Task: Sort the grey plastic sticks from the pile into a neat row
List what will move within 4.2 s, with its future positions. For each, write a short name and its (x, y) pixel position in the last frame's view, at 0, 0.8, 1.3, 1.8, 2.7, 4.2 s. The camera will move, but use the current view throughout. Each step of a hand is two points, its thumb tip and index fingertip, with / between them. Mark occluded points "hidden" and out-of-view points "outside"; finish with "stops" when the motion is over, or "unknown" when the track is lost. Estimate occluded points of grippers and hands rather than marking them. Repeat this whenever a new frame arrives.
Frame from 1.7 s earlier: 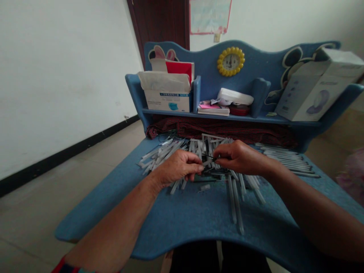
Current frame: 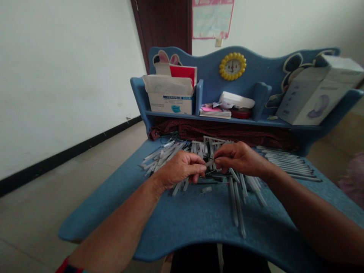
grey plastic pen barrel: hidden (208, 165) (208, 162) (208, 162) (208, 160) (191, 149)
left hand: (208, 170)/(207, 172) (207, 170)/(206, 172) (207, 170)/(206, 170) (207, 169)/(206, 170) (205, 165)/(207, 166) (202, 156)/(199, 153)
right hand: (216, 163)/(215, 165) (214, 158)/(222, 168) (215, 163)/(217, 163) (215, 163)/(214, 161) (214, 160)/(217, 164) (212, 193)/(211, 192)

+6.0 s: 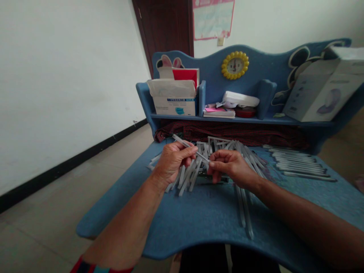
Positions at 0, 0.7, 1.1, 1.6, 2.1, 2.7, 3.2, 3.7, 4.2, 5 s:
grey plastic pen barrel: (191, 149) (192, 149) (193, 143) (206, 164) (233, 167) hidden hidden (314, 178) stops
grey plastic pen barrel: (247, 212) (247, 212) (247, 212) (247, 212) (247, 212) (247, 212) (247, 212) (247, 212) (246, 199) (231, 173)
left hand: (199, 149)/(195, 150) (201, 149)/(196, 150) (197, 142)/(194, 148) (214, 155)/(206, 161) unknown
right hand: (208, 165)/(210, 165) (211, 161)/(215, 161) (209, 159)/(209, 163) (210, 169)/(206, 167) (234, 171)/(232, 174) (318, 176)/(310, 177) (304, 176)/(298, 179) (255, 184)/(253, 190) (261, 218)/(255, 224) (236, 192)/(232, 192)

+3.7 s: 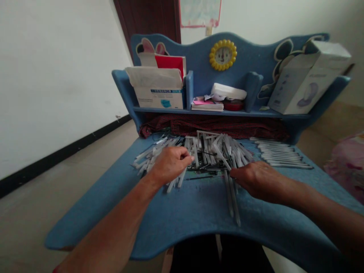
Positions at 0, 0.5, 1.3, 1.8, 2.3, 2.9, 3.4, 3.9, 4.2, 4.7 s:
grey plastic pen barrel: (235, 202) (233, 191) (219, 167) (181, 147) (181, 145) (185, 146) (187, 148) (191, 149) (191, 151) (198, 157)
thin black pen refill: hidden hidden hidden hidden hidden hidden (212, 162) (213, 140) (211, 144) (207, 152)
left hand: (193, 159)/(189, 164) (206, 170)/(199, 177) (211, 164)/(205, 174) (187, 142)/(184, 147) (187, 143)/(185, 147) (191, 147)/(189, 154) (191, 152)/(190, 156) (193, 154)/(194, 157) (191, 156)/(191, 158) (197, 163)/(198, 165)
right hand: (242, 177)/(240, 182) (247, 208)/(242, 214) (223, 186)/(220, 186) (212, 156)/(208, 158) (218, 169)/(216, 174) (211, 177)/(211, 181) (222, 161)/(224, 163) (233, 137)/(234, 143) (232, 141)/(232, 146) (219, 150)/(220, 156)

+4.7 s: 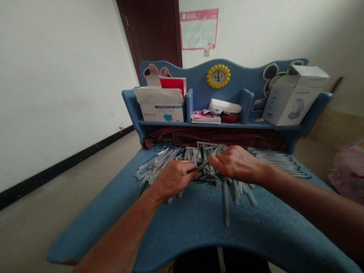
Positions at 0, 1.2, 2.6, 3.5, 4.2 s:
grey plastic pen barrel: (198, 168) (197, 163) (203, 171) (205, 174) (206, 170)
right hand: (217, 161)/(219, 166) (216, 181)/(214, 184) (218, 169)/(216, 171) (216, 173)/(215, 175) (215, 171)/(214, 172)

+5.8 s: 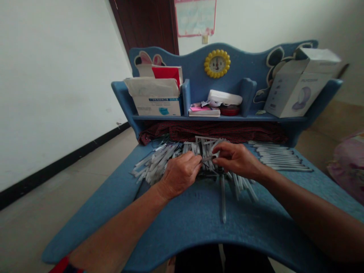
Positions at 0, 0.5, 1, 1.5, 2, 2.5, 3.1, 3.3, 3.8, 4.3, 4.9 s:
grey plastic pen barrel: (203, 161) (204, 161) hidden hidden hidden (193, 149) (177, 142) (175, 142) (177, 143) (176, 143) (176, 147)
left hand: (201, 164)/(200, 163) (200, 166)/(202, 163) (200, 166)/(201, 164) (199, 166)/(199, 166) (199, 166)/(198, 168) (192, 156)/(190, 156) (182, 146)/(180, 148) (181, 146)/(178, 148) (182, 147)/(179, 148) (182, 147)/(180, 148) (180, 143)/(177, 145)
right hand: (213, 161)/(214, 160) (214, 161)/(216, 163) (214, 157)/(222, 166) (214, 157)/(217, 164) (212, 158)/(219, 166) (213, 158)/(218, 166) (198, 168)/(197, 170) (192, 168)/(192, 166) (193, 169)/(199, 166) (196, 163)/(195, 163) (198, 155)/(200, 151)

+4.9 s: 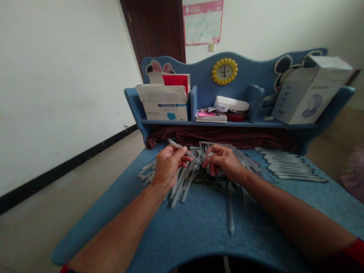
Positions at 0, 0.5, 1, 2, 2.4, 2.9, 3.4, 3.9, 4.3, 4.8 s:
grey plastic pen barrel: (184, 151) (180, 149) (184, 150) (185, 150) (198, 153) (252, 168) (286, 178) (286, 180) (306, 186) (306, 186)
grey plastic pen barrel: (230, 208) (230, 208) (230, 208) (230, 208) (230, 208) (230, 208) (230, 208) (230, 208) (230, 201) (213, 201)
left hand: (189, 148)/(185, 149) (184, 147)/(180, 147) (184, 148)/(181, 148) (184, 147)/(183, 150) (187, 145)/(189, 156) (202, 154)/(199, 163) (209, 165)/(205, 172) (209, 167)/(207, 173) (210, 169)/(208, 174) (218, 181)/(213, 192)
right hand: (206, 160)/(208, 156) (206, 155)/(206, 155) (204, 157)/(205, 164) (201, 158)/(207, 171) (198, 161)/(192, 151) (275, 160)/(269, 162) (301, 177)/(295, 180) (298, 179)/(293, 182) (242, 214)/(238, 219) (218, 222)/(220, 226)

